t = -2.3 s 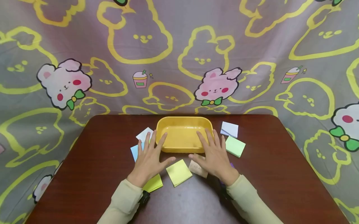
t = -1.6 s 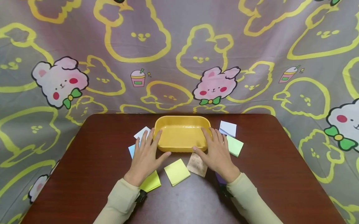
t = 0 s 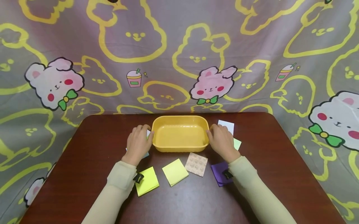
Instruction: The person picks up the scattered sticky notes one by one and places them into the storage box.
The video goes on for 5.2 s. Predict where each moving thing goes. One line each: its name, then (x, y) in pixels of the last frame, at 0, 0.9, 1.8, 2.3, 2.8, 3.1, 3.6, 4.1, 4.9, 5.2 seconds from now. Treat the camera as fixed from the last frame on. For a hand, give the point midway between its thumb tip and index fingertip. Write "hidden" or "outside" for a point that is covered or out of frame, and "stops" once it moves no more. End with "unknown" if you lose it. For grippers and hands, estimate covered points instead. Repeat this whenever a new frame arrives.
left hand: (151, 131) (151, 135) (151, 132) (155, 132) (161, 136) (165, 137) (174, 140) (180, 142) (186, 143) (188, 143)
right hand: (209, 132) (210, 133) (209, 131) (204, 132) (203, 137) (203, 138) (206, 139) (209, 139) (213, 137) (214, 137)

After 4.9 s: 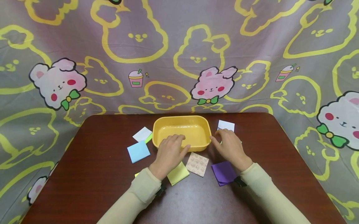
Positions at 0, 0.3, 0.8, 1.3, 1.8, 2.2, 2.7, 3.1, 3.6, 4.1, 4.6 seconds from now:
left hand: (187, 142) (188, 142) (192, 144) (195, 145) (199, 144) (201, 143) (203, 142) stops
right hand: (213, 137) (215, 136) (219, 134) (223, 130) (226, 127) (226, 126) (227, 124) (229, 125) stops

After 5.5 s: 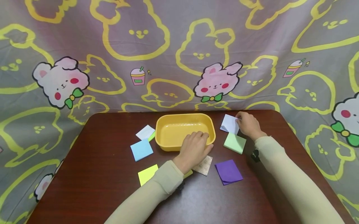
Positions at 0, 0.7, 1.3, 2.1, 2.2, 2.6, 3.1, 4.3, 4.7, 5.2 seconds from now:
pale lavender sticky note pad: (230, 124) (231, 122) (228, 118) (223, 120) (222, 120) (219, 121) (215, 124) (208, 127) (205, 128) (202, 129)
left hand: (210, 140) (214, 139) (213, 135) (209, 132) (209, 132) (208, 131) (205, 132) (198, 133) (195, 133) (193, 133)
right hand: (237, 118) (237, 116) (234, 113) (228, 115) (228, 115) (224, 116) (220, 119) (212, 122) (210, 123) (206, 124)

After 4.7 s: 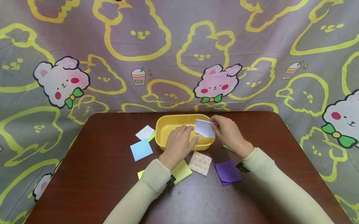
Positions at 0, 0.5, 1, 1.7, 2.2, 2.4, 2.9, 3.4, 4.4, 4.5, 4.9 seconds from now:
pale lavender sticky note pad: (205, 129) (202, 129) (199, 133) (194, 137) (194, 138) stops
left hand: (195, 133) (193, 133) (191, 134) (188, 136) (188, 137) (188, 137) (189, 137) (189, 137) (187, 137) stops
right hand: (210, 123) (206, 124) (202, 126) (198, 131) (197, 134) (196, 134) (195, 134) (194, 134) (192, 134) stops

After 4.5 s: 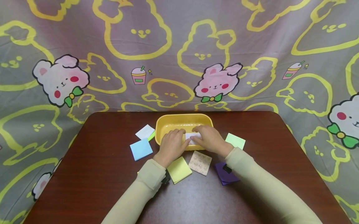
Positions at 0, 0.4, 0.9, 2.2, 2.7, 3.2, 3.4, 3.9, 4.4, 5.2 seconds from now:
left hand: (187, 136) (186, 137) (183, 136) (179, 136) (176, 135) (174, 134) (172, 134) (168, 133) (161, 131) (147, 129)
right hand: (191, 135) (190, 136) (190, 136) (187, 138) (185, 139) (183, 139) (183, 140) (181, 141) (178, 142) (174, 143)

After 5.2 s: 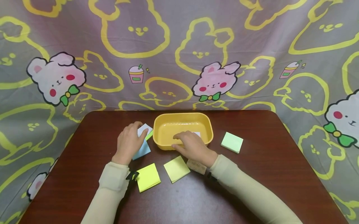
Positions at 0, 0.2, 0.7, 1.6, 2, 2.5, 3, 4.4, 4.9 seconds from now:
right hand: (172, 142) (171, 143) (169, 143) (165, 143) (161, 143) (159, 143) stops

